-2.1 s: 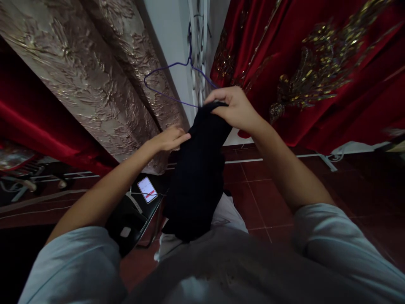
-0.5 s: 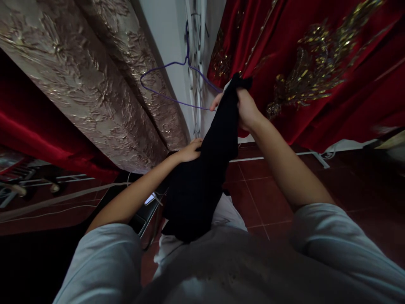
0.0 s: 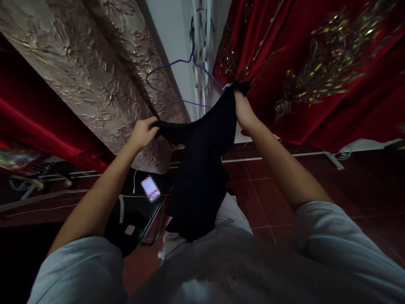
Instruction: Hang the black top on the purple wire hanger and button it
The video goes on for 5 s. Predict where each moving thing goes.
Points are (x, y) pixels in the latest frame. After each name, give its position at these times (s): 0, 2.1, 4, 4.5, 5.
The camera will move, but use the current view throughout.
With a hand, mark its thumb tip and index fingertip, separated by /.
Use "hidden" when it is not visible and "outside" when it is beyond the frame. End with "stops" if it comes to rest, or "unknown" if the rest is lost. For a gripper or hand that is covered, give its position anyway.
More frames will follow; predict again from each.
black top: (200, 165) (205, 145) (205, 147) (205, 147) (211, 138)
purple wire hanger: hidden (194, 64) (196, 64) (197, 66) (189, 48)
left hand: (160, 127)/(158, 131) (171, 73)/(176, 71) (172, 84)/(173, 87) (173, 86)/(176, 88) (170, 82)/(166, 86)

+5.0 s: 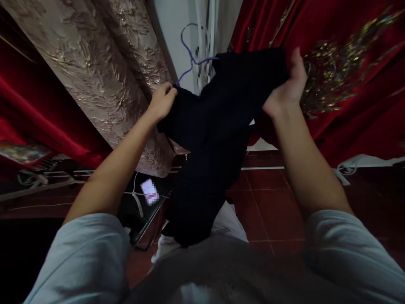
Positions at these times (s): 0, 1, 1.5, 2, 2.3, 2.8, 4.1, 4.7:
black top: (210, 145) (194, 161) (200, 146) (202, 154) (201, 157) (203, 154) (202, 150) (203, 146)
purple wire hanger: (194, 64) (209, 85) (209, 57) (209, 70) (210, 65) (209, 65) (210, 79) (210, 79)
left hand: (175, 92)/(171, 96) (170, 111)/(177, 111) (171, 114)/(145, 99) (195, 94)/(183, 79) (213, 112)/(207, 104) (192, 114)/(185, 109) (193, 152)/(188, 148) (207, 166)/(201, 159)
right hand: (291, 50)/(265, 60) (223, 124)/(234, 101) (232, 110)/(241, 76) (234, 115)/(241, 81) (236, 112)/(240, 78) (236, 112)/(242, 79) (204, 165)/(207, 175) (205, 160)/(206, 169)

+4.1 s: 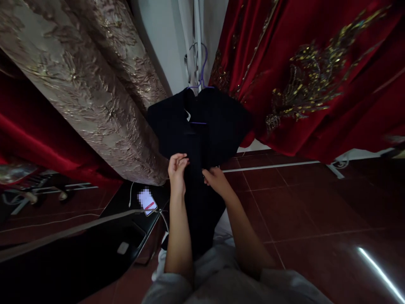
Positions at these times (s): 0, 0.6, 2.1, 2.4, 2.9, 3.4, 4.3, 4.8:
black top: (199, 156) (199, 153) (194, 152) (197, 145) (200, 162) (199, 175) (195, 188) (195, 191)
left hand: (189, 159)/(184, 155) (204, 173)/(198, 165) (207, 176)/(205, 169) (205, 163)/(208, 156) (201, 102)/(199, 106) (173, 117)/(171, 124) (196, 130)/(207, 144) (176, 149)/(176, 154)
right hand: (202, 171)/(205, 181) (202, 166)/(204, 176) (213, 107)/(210, 115) (212, 96)/(207, 108) (204, 121)/(209, 128) (197, 151)/(201, 154) (194, 147)/(197, 148) (205, 122)/(203, 118)

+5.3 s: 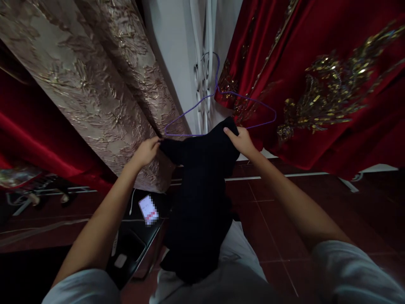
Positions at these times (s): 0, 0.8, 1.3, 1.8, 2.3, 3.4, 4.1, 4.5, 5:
black top: (200, 194) (208, 187) (211, 170) (211, 169) (215, 171) (200, 177) (206, 174) (207, 166) (210, 166)
purple wire hanger: (216, 105) (210, 101) (208, 92) (210, 93) (207, 87) (178, 95) (203, 97) stops
left hand: (160, 144)/(164, 144) (174, 113)/(181, 113) (172, 101)/(166, 107) (177, 103)/(172, 111) (187, 80)/(199, 93) (164, 117)/(155, 93) (205, 163)/(198, 162) (209, 177)/(191, 175) (214, 181)/(211, 183)
right hand: (223, 129)/(232, 137) (258, 136)/(267, 114) (271, 120)/(268, 121) (273, 108)/(255, 123) (263, 127)/(274, 141) (249, 83)/(243, 97) unknown

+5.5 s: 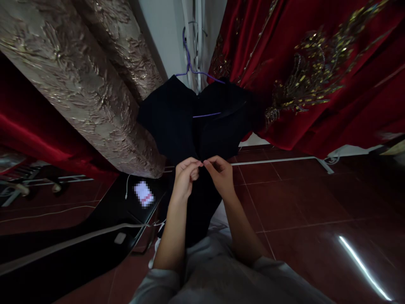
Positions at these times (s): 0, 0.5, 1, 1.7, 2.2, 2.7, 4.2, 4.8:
black top: (199, 148) (200, 150) (193, 154) (196, 152) (190, 173) (189, 187) (194, 170) (191, 166)
purple wire hanger: (190, 74) (190, 74) (190, 74) (190, 74) (198, 83) (195, 86) (203, 82) (199, 81)
left hand: (202, 162)/(200, 166) (193, 82)/(190, 90) (198, 99)/(190, 106) (183, 89)/(178, 102) (155, 93)/(156, 102) (169, 128)/(167, 136) (154, 135)/(153, 130) (163, 86)/(167, 89)
right hand: (204, 161)/(205, 166) (215, 154)/(216, 157) (192, 93)/(198, 96) (280, 71)/(274, 75) (215, 124)/(215, 127) (174, 155)/(173, 144) (223, 107)/(233, 114) (221, 111)/(216, 108)

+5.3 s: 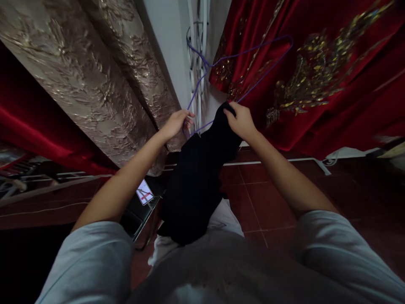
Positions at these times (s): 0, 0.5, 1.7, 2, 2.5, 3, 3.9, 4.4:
black top: (195, 177) (195, 181) (195, 174) (196, 160) (204, 145) (201, 147) (185, 183) (197, 149)
purple wire hanger: (215, 81) (216, 81) (208, 86) (195, 76) (194, 70) (194, 70) (191, 115) (208, 59)
left hand: (185, 112)/(192, 118) (208, 150)/(208, 149) (191, 96)/(191, 86) (169, 85)/(171, 86) (166, 72)/(169, 79) (170, 86)/(168, 88) (195, 116)/(190, 106) (173, 129)/(174, 123)
right hand: (223, 111)/(223, 114) (220, 115)/(224, 120) (206, 122)/(206, 125) (238, 115)/(250, 83) unknown

